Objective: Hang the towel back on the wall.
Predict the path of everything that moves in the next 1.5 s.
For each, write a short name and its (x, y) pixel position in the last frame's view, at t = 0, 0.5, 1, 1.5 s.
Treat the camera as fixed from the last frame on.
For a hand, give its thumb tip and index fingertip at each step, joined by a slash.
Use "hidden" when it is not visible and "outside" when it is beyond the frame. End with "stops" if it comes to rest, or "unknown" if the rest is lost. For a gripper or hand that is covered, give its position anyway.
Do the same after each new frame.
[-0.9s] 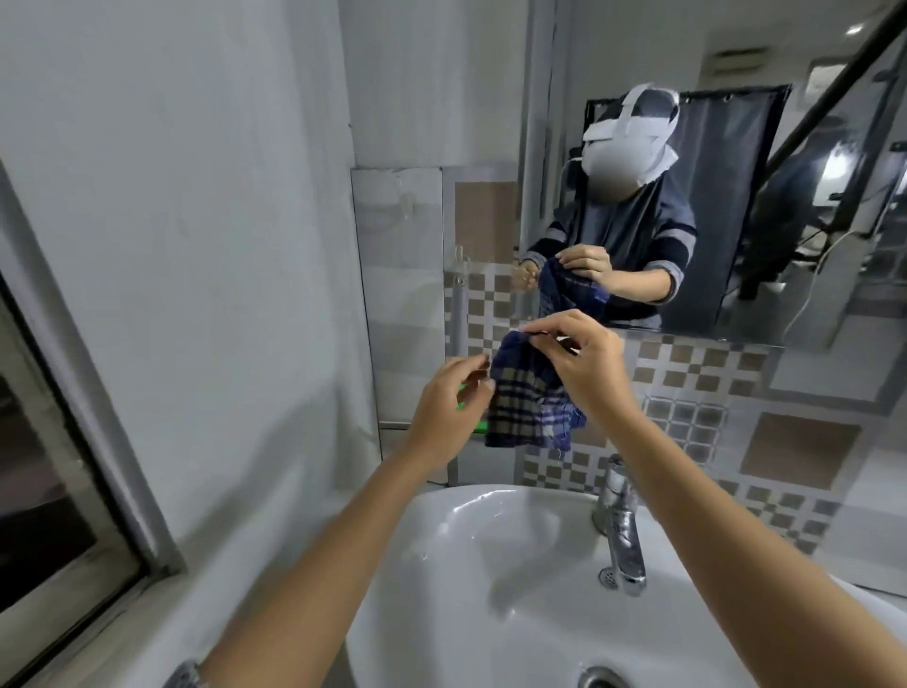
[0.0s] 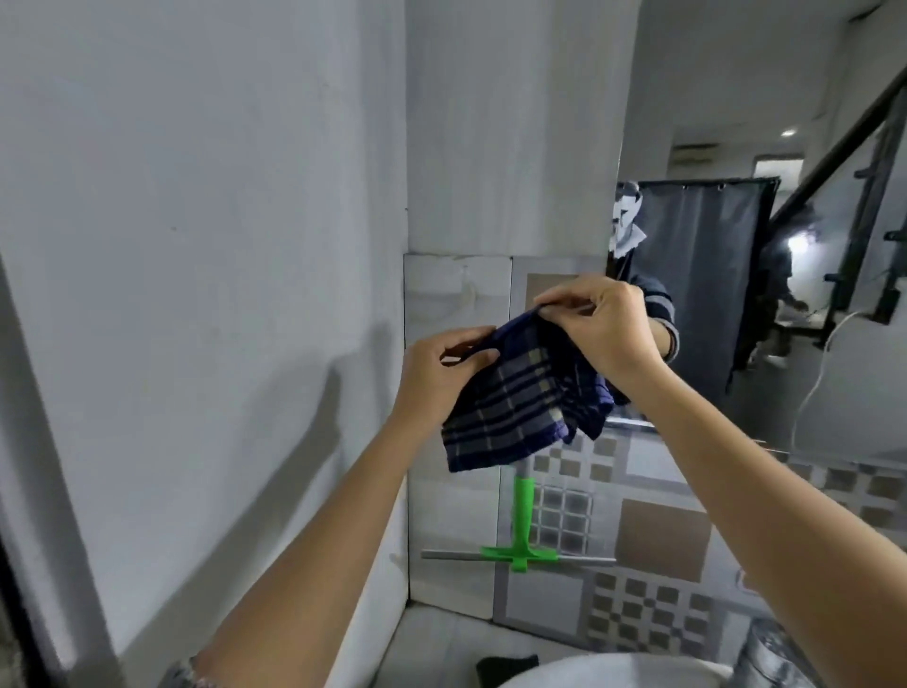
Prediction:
blue plaid towel: (522, 393) (465, 303) (465, 326) (461, 327)
left hand: (499, 355)/(498, 328) (430, 257)/(442, 239) (446, 279)/(450, 268) (455, 294)/(462, 279)
right hand: (546, 309)/(538, 303) (497, 247)/(484, 253) (492, 285)/(479, 274) (465, 295)/(477, 274)

